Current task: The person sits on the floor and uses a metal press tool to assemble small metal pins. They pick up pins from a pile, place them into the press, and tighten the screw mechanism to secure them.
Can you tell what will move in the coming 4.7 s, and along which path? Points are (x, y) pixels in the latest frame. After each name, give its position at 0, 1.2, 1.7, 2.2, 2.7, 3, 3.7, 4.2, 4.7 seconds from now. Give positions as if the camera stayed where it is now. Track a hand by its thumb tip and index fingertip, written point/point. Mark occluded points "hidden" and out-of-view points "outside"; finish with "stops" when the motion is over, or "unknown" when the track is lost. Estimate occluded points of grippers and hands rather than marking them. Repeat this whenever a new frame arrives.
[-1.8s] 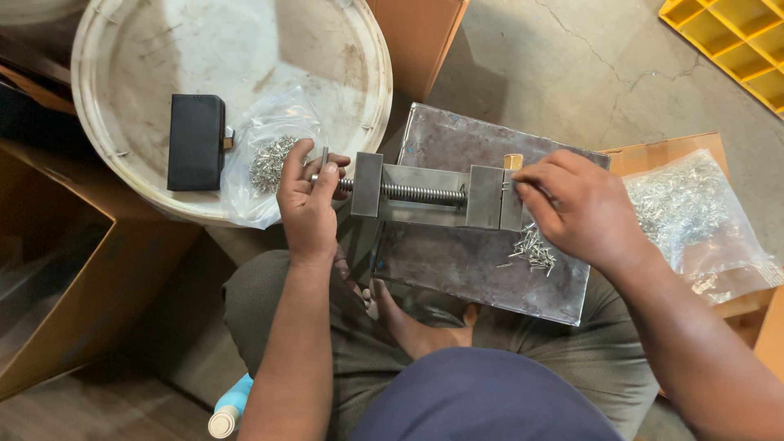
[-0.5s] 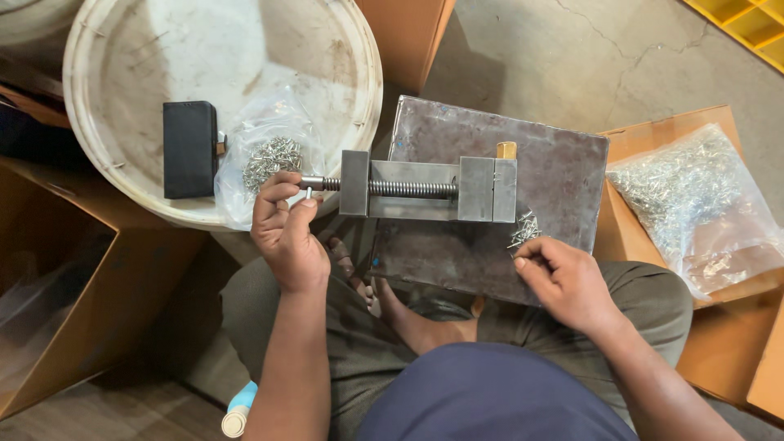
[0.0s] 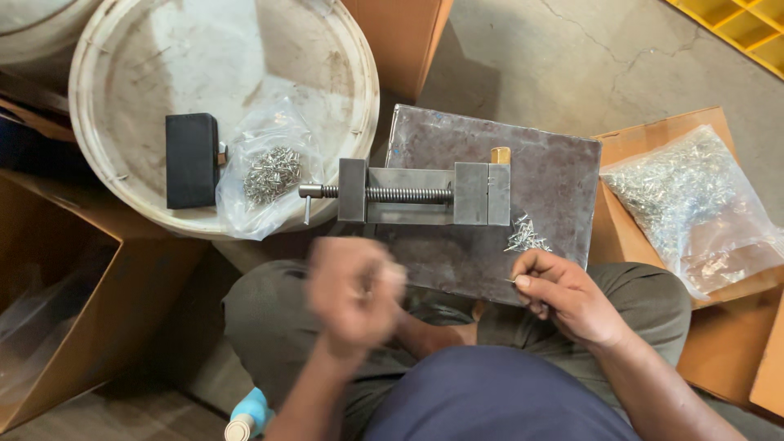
small metal pin: (511, 281) (496, 188) (495, 179) hidden hidden hidden hidden hidden hidden
small metal pin: hidden hidden hidden hidden (533, 246) (537, 250) (537, 254) (538, 258) (546, 263)
left hand: (391, 259)/(380, 249) (494, 268)/(505, 255) (492, 266)/(502, 253) (502, 263)/(507, 252) (538, 269)/(533, 248) (540, 262)/(530, 240) (543, 273)/(544, 248) (540, 278)/(526, 274) (536, 284)/(536, 295)
right hand: (523, 280)/(520, 282) (509, 191)/(511, 181) (512, 192)/(506, 178) (560, 252)/(560, 235) (539, 248)/(544, 242) (544, 252)/(549, 246) (543, 260)/(542, 256) (550, 274)/(547, 257) (558, 268)/(557, 261)

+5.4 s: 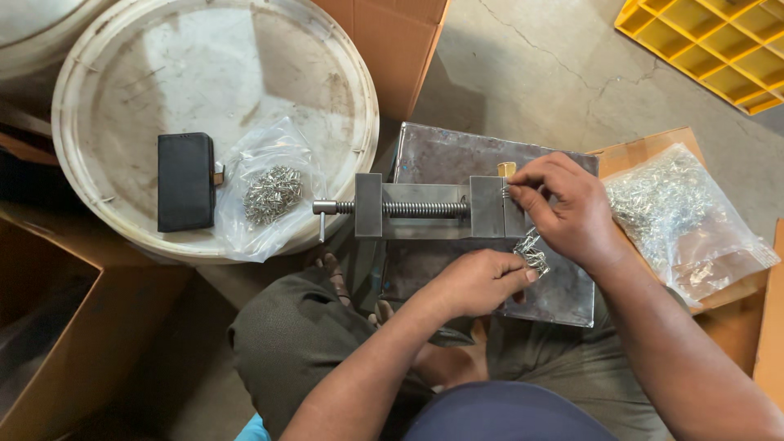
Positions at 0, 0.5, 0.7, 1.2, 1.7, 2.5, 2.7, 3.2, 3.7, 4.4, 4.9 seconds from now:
small metal pin: hidden (541, 254) (540, 256) (537, 261) (534, 267) (507, 185) (509, 184) (508, 182) (504, 180) hidden hidden
left hand: (537, 275)/(525, 290) (532, 258)/(549, 268) (542, 279)/(551, 253) (555, 305)/(574, 279) (529, 271)/(522, 276) (535, 280)/(519, 276) (540, 279)/(521, 273) (537, 282)/(520, 271) (535, 287)/(515, 281) (530, 300)/(512, 285) (525, 302)/(522, 272)
right hand: (514, 190)/(515, 181) (543, 272)/(558, 255) (541, 278)/(531, 271) (548, 295)/(538, 292) (543, 272)/(541, 268) (519, 187)/(523, 180) (520, 187)/(524, 180) (523, 187)/(524, 176) (525, 193)/(515, 175) (511, 225)/(515, 170) (352, 264)/(348, 180)

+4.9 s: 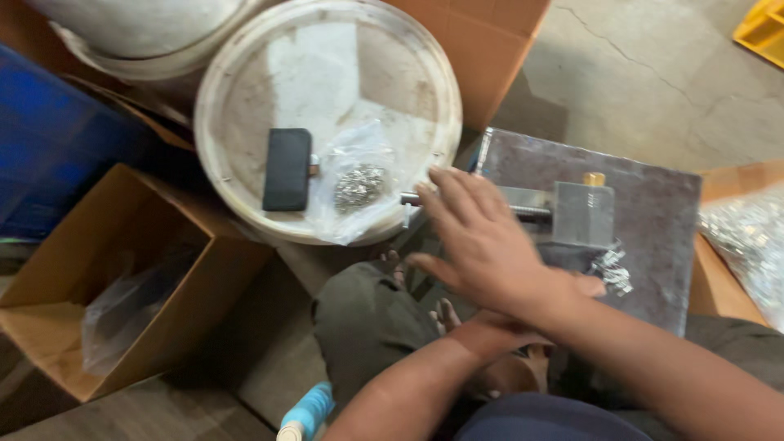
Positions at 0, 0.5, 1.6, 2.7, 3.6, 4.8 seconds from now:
steel screw vise: (524, 211) (505, 212) (517, 215) (529, 210) (523, 211) (508, 217)
left hand: (590, 322)/(589, 292) (592, 326)/(579, 304) (607, 339)/(594, 324) (571, 253)/(581, 175) (570, 255)/(573, 197) (615, 305)/(602, 287)
right hand: (419, 264)/(422, 188) (514, 226)/(522, 204) (559, 223)/(569, 189) (575, 258)/(592, 180) (578, 259)/(592, 180) (619, 274)/(623, 270)

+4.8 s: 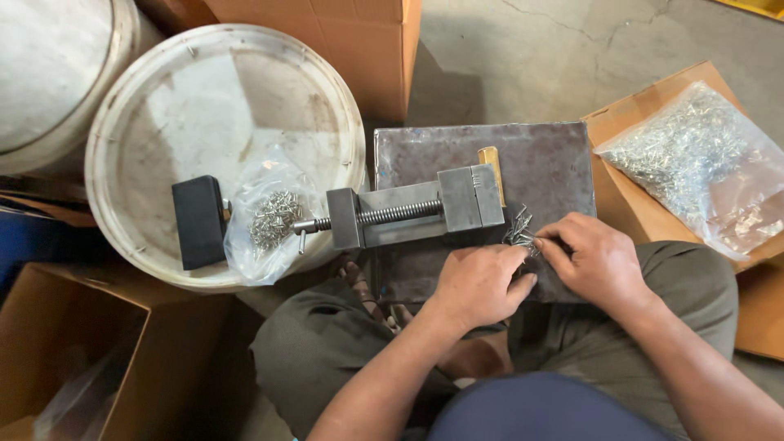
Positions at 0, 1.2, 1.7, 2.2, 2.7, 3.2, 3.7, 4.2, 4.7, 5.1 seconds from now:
small metal pin: hidden (533, 240) (530, 254) (490, 175) (473, 178) hidden hidden hidden hidden hidden
small metal pin: hidden hidden hidden hidden hidden hidden (521, 241) (502, 194) (485, 184) (482, 183)
left hand: (532, 277)/(520, 261) (524, 256)/(522, 253) (526, 260)/(515, 263) (527, 268)/(514, 270) (525, 270)/(518, 273) (525, 261)/(522, 260) (516, 254)/(518, 249) (525, 264)/(521, 256) (532, 275)/(525, 264) (534, 277)/(525, 267)
right hand: (539, 241)/(542, 237) (557, 240)/(544, 237) (541, 255)/(546, 247) (505, 181)/(506, 172) (485, 181)/(484, 171) (528, 185)/(524, 172) (537, 248)/(533, 231) (517, 192)/(521, 187) (498, 182)/(500, 175) (494, 187)/(494, 177)

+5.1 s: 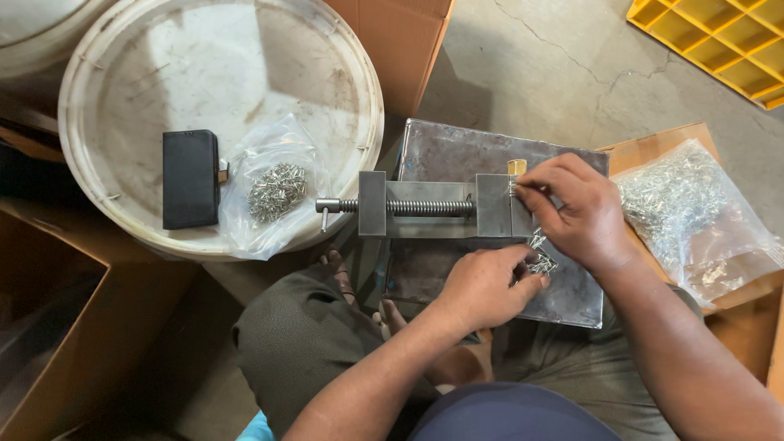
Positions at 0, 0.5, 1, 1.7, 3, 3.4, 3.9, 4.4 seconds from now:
small metal pin: hidden hidden hidden (548, 250) (515, 176) (508, 175) hidden hidden
left hand: (545, 282)/(533, 272) (525, 270)/(511, 270) (514, 266)/(504, 263) (519, 269)/(508, 261) (535, 257)/(533, 267) (538, 269)/(525, 268) (528, 261)/(525, 255) (498, 256)/(490, 251)
right hand: (523, 189)/(525, 179) (568, 208)/(567, 198) (549, 260)/(552, 246) (557, 260)/(559, 245) (533, 185)/(534, 177) (520, 177)/(520, 167) (538, 182)/(531, 168) (541, 266)/(541, 255)

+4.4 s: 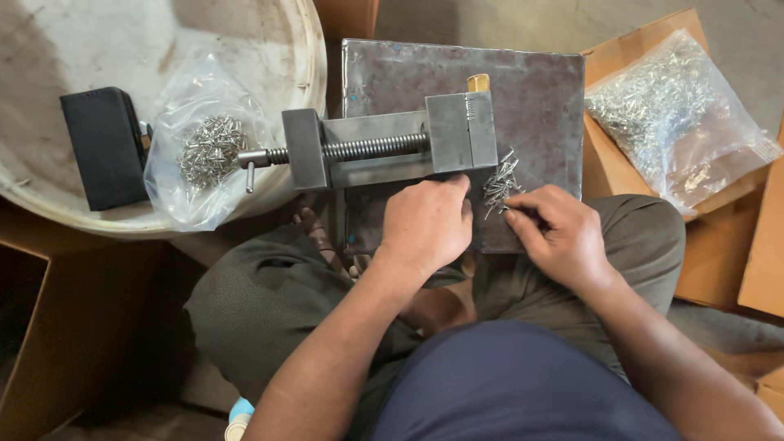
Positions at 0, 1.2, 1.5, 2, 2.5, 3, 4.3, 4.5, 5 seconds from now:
small metal pin: (502, 207) (516, 190) (515, 203) (509, 200) (478, 107) (476, 112) hidden hidden hidden
left hand: (465, 204)/(457, 200) (509, 221)/(509, 193) (512, 218)/(497, 219) (511, 211)/(503, 212) (513, 219)/(501, 208) (514, 227)/(500, 217) (480, 210)/(471, 203) (483, 211)/(475, 201) (502, 219)/(497, 200)
right hand: (512, 210)/(512, 198) (535, 195)/(534, 180) (535, 201)/(536, 188) (524, 207)/(519, 196) (493, 103)/(497, 93) (490, 112)/(494, 104) (515, 208)/(515, 198) (514, 207)/(516, 201) (525, 207)/(519, 208)

